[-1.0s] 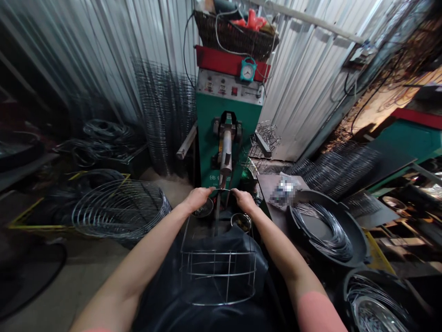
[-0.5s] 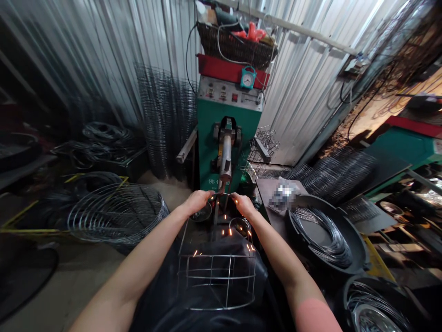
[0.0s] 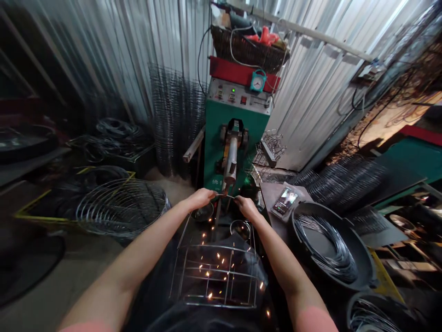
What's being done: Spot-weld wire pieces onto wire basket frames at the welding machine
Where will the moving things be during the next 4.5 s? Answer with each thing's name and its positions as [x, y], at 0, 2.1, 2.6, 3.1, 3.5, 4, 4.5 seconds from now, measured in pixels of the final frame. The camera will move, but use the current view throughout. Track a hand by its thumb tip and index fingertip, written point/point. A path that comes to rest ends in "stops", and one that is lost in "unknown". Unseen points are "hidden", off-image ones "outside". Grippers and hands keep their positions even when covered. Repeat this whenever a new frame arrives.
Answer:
wire basket frame: [217, 263] hidden hidden [197, 247] [200, 242] [198, 237] [199, 232]
small metal piece: hidden hidden hidden hidden [241, 222] [231, 212] [229, 207]
right hand: [236, 202]/[233, 201] outside outside [351, 305]/[349, 305] [240, 220]/[239, 226] [231, 210]/[230, 216] [229, 205]/[229, 211]

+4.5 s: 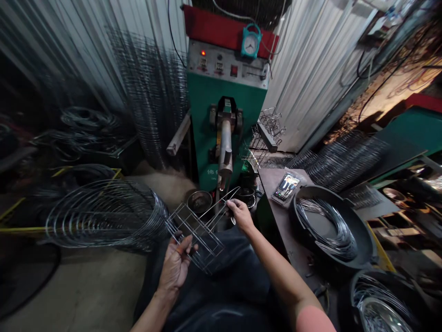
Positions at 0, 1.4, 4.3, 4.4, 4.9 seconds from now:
wire basket frame: [196, 234] [197, 222] [200, 243] stops
left hand: [190, 239]/[182, 234] [196, 223]/[183, 222] [190, 272]/[180, 255] [189, 267]/[179, 253] [188, 256]/[182, 252]
right hand: [227, 201]/[227, 207] [221, 233]/[221, 235] [265, 270]/[265, 271] [267, 272]/[266, 273] [240, 213]/[239, 219]

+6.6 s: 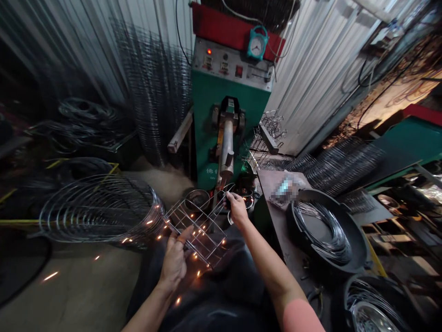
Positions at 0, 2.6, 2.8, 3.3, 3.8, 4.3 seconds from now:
wire basket frame: hidden hidden hidden [99, 205] [141, 234] [205, 248]

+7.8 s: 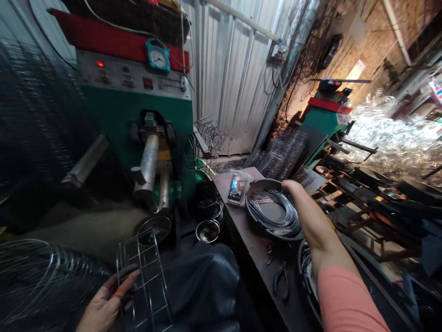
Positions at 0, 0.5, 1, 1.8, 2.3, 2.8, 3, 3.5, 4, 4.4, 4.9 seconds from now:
wire basket frame: [144, 281] [130, 292] [117, 280] [135, 253] [138, 243] [138, 240] [138, 240] [139, 240] [139, 242] [139, 241] [143, 235]
curved wire pieces: hidden [234, 225] [188, 235] [182, 225] [181, 215] [180, 213] [181, 212] [182, 213] [188, 211] [192, 216] [176, 212]
left hand: [139, 276]/[134, 272] [125, 278]/[127, 271] [113, 265]/[117, 258] [133, 235]/[133, 233] [136, 226]/[137, 226] [137, 222]/[137, 223] [138, 221]/[137, 223] stops

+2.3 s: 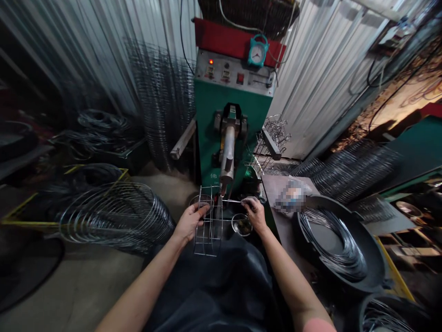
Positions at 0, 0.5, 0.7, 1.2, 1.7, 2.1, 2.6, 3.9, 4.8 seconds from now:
wire basket frame: [209, 220] [208, 218] [208, 217] [209, 218] [207, 219] [208, 218] [210, 214] [211, 208] [206, 255]
curved wire pieces: [240, 208] [240, 207] [240, 206] [240, 207] [245, 206] [245, 212] [237, 204] [236, 198] [249, 234]
left hand: [211, 207]/[208, 205] [212, 203]/[208, 203] [212, 202]/[208, 202] [213, 201]/[209, 201] [213, 200]/[209, 200] [212, 201]/[208, 201] [211, 200]/[207, 200] [214, 191]/[208, 192] [187, 226]/[195, 222]
right hand: [243, 203]/[241, 203] [242, 200]/[241, 201] [242, 199]/[240, 200] [241, 198]/[240, 199] [262, 209]/[259, 206] [261, 226]/[259, 224] [236, 205]/[235, 205] [237, 195]/[236, 196] [213, 261]/[207, 259]

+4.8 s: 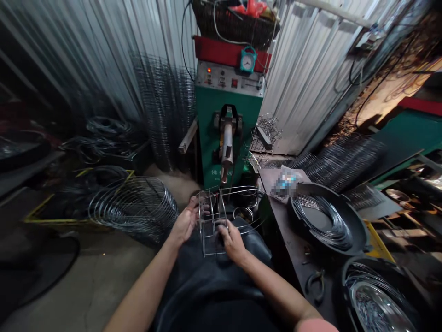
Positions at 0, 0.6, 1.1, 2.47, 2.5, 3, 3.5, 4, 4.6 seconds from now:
wire basket frame: [214, 221] [217, 227] [211, 221] [211, 206] [211, 206] [214, 199] [214, 200] [213, 200] [215, 196]
curved wire pieces: [247, 205] [252, 230] [242, 220] [232, 198] [232, 197] [235, 190] [235, 190] [237, 190] [236, 187]
left hand: [198, 202]/[203, 201] [205, 266]/[203, 248] [206, 224]/[202, 221] [213, 193]/[206, 199] [213, 192]/[206, 199] [216, 185]/[208, 191] stops
right hand: [220, 225]/[216, 226] [251, 182]/[236, 195] [253, 222]/[251, 214] [233, 189]/[236, 194] [233, 189]/[236, 193] [234, 183]/[237, 188] [235, 183]/[236, 186] [240, 188]/[244, 192] [236, 185]/[240, 190]

